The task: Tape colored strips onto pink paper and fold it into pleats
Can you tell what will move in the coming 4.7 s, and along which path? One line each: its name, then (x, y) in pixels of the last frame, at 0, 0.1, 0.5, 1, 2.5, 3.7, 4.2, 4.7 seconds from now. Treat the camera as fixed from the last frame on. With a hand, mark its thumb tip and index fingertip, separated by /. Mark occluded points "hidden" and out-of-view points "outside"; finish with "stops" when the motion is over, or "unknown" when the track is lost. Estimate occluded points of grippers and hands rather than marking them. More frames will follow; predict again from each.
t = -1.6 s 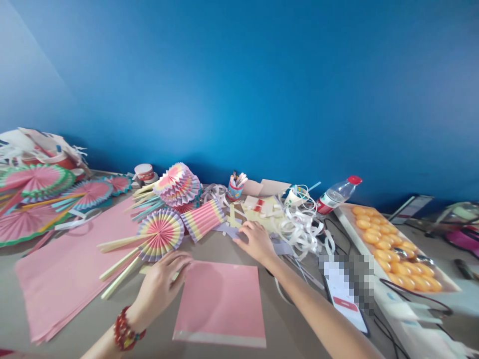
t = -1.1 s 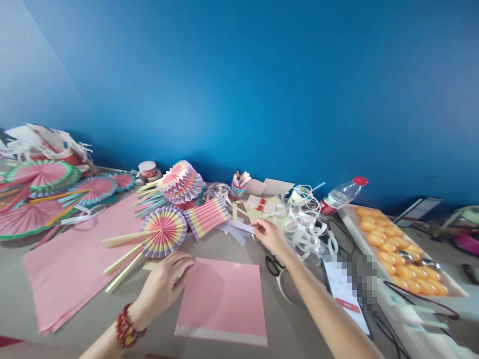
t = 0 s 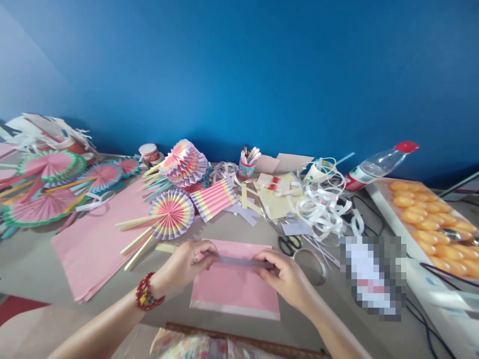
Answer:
lavender paper strip: (239, 262) (237, 268) (228, 265) (226, 264) (228, 254) (232, 249) stops
left hand: (217, 256)/(218, 261) (216, 260)/(216, 267) (214, 264)/(218, 267) (213, 269)/(218, 252) (204, 249)/(206, 254) (203, 246)/(205, 249) stops
right hand: (256, 266)/(253, 263) (250, 271)/(247, 269) (239, 273)/(237, 271) (245, 262)/(239, 264) (237, 256)/(237, 262) (258, 252)/(264, 260) stops

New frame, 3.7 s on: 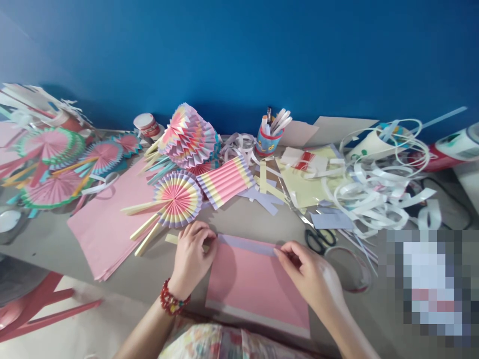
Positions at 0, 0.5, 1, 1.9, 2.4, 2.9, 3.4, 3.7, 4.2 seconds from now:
left hand: (213, 238)/(215, 241) (215, 237)/(215, 241) (215, 238)/(216, 241) (215, 238)/(215, 242) (215, 238)/(215, 241) (214, 238)/(213, 238) (217, 242)/(225, 239) (217, 242)/(224, 240) (213, 242)/(221, 241)
right hand: (279, 251)/(286, 259) (280, 250)/(286, 259) (279, 248)/(286, 258) (277, 245)/(284, 256) (277, 245)/(285, 256) (277, 245)/(285, 256) (279, 246)/(283, 255) (282, 246)/(286, 248) (290, 253)/(284, 255)

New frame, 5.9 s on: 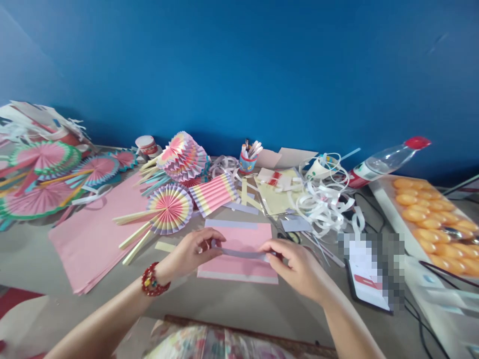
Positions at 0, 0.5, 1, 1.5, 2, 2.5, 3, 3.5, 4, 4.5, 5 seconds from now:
lavender paper strip: (242, 253) (235, 259) (232, 247) stops
left hand: (223, 249)/(225, 244) (206, 251)/(207, 251) (206, 240)/(208, 239) (186, 278)/(193, 268) (182, 273)/(189, 257) (185, 272)/(194, 261) (195, 271)/(199, 275) (204, 275)/(199, 285) (204, 277)/(203, 287) (203, 274)/(202, 285) (202, 269)/(201, 278)
right hand: (270, 254)/(260, 254) (259, 259)/(260, 263) (260, 250)/(256, 250) (213, 283)/(210, 278) (213, 281)/(209, 274) (215, 280)/(210, 273) (217, 280)/(210, 273) (217, 275)/(214, 274) (213, 279)/(210, 280) stops

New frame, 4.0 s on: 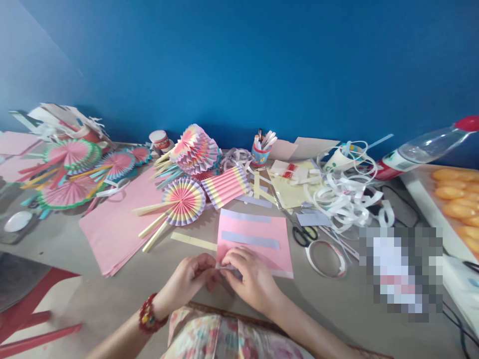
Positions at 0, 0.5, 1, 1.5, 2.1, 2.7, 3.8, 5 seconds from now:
left hand: (218, 267)/(218, 276) (217, 264)/(216, 274) (216, 260)/(215, 268) (218, 261)/(221, 271) (221, 261)/(223, 268) stops
right hand: (227, 270)/(225, 270) (225, 268)/(224, 270) (226, 267)/(224, 268) (228, 261)/(227, 264) (232, 260)/(228, 262) (232, 258)/(228, 261) (234, 260)/(230, 265) (232, 259)/(231, 266)

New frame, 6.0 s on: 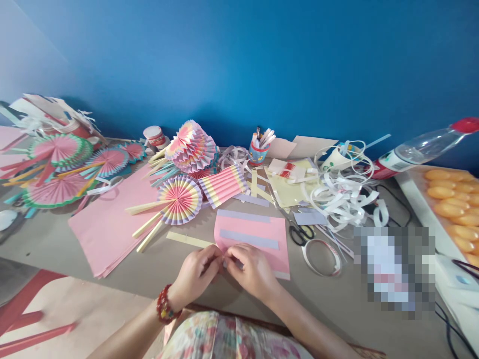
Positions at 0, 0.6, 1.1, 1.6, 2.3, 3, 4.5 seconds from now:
pink paper sheet: (251, 243) (252, 241) (246, 233) (248, 238) stops
lavender paper strip: (249, 239) (249, 239) (249, 239) (249, 239) (243, 225) (242, 236) (236, 258)
white tape backing strip: (281, 275) (235, 254) (339, 253) hidden hidden hidden hidden
left hand: (219, 257)/(219, 267) (210, 258)/(210, 271) (205, 255)/(205, 266) (206, 261)/(205, 274) (215, 247)/(224, 241) (220, 236)/(222, 223) (213, 245)/(216, 252)
right hand: (231, 259)/(230, 267) (246, 254)/(243, 260) (398, 258)/(401, 259) unknown

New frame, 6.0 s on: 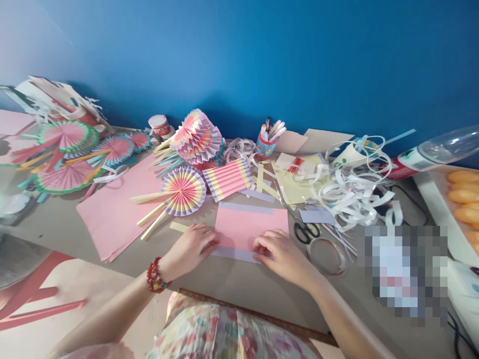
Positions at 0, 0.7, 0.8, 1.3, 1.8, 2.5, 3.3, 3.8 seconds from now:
lavender paper strip: (237, 254) (239, 254) (239, 254) (238, 255) (237, 255) (245, 256) (252, 257) (254, 257)
left hand: (217, 243)/(218, 245) (216, 243)/(217, 246) (216, 243)/(217, 246) (216, 244)/(217, 246) (214, 242)/(216, 243) (238, 263)/(243, 263) (238, 264)/(253, 260) (239, 265)/(253, 259)
right hand: (255, 256)/(257, 254) (254, 257)/(257, 254) (254, 256)/(257, 254) (254, 256)/(258, 254) (255, 255)/(258, 254) (257, 255)/(257, 254) (276, 255)/(272, 255) (279, 275)/(272, 261)

